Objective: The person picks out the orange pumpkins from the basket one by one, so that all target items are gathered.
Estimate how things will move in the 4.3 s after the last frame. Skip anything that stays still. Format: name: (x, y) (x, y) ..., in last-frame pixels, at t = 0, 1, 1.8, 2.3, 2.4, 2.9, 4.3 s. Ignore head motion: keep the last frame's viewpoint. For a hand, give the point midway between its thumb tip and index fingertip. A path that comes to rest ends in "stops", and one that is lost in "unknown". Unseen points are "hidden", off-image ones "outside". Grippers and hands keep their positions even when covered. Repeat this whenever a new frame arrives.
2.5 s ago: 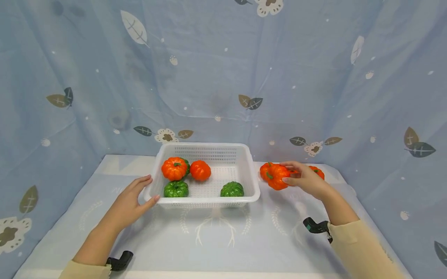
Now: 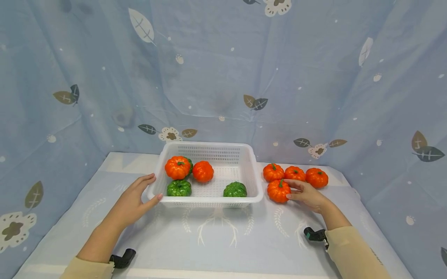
right hand: (283, 189) (288, 177) (241, 159) (217, 156) (214, 156) (202, 160) (199, 162)

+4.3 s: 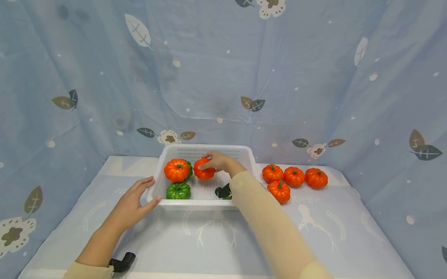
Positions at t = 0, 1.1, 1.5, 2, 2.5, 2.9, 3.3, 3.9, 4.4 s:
orange pumpkin: (205, 169) (234, 162) (263, 166) (292, 180) (307, 190) (308, 191) (305, 193) (303, 194) (305, 200)
right hand: (197, 164) (230, 156) (258, 163) (289, 176) (306, 186) (308, 189) (306, 191) (305, 190) (309, 198)

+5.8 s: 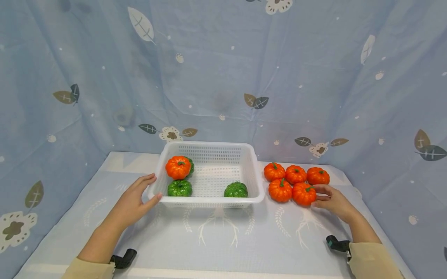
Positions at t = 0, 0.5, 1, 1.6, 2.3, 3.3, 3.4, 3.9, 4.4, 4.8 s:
orange pumpkin: (178, 167) (178, 167) (178, 167) (178, 167) (178, 167) (178, 167) (177, 167) (177, 168) (182, 163) (194, 162)
right hand: (310, 196) (315, 186) (291, 170) (242, 163) (192, 164) (176, 165) (176, 165) (176, 166) (181, 162) (192, 161)

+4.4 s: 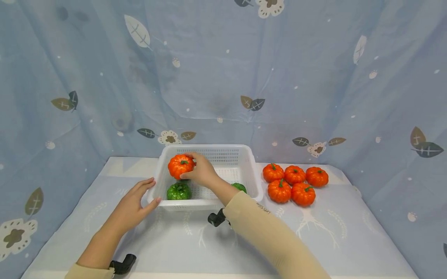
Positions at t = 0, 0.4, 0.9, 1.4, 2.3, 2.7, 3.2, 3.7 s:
orange pumpkin: (181, 166) (192, 165) (218, 162) (253, 162) (329, 177) (335, 187) (330, 195) (328, 196)
right hand: (179, 165) (191, 164) (217, 162) (254, 161) (329, 174) (336, 184) (333, 192) (331, 193)

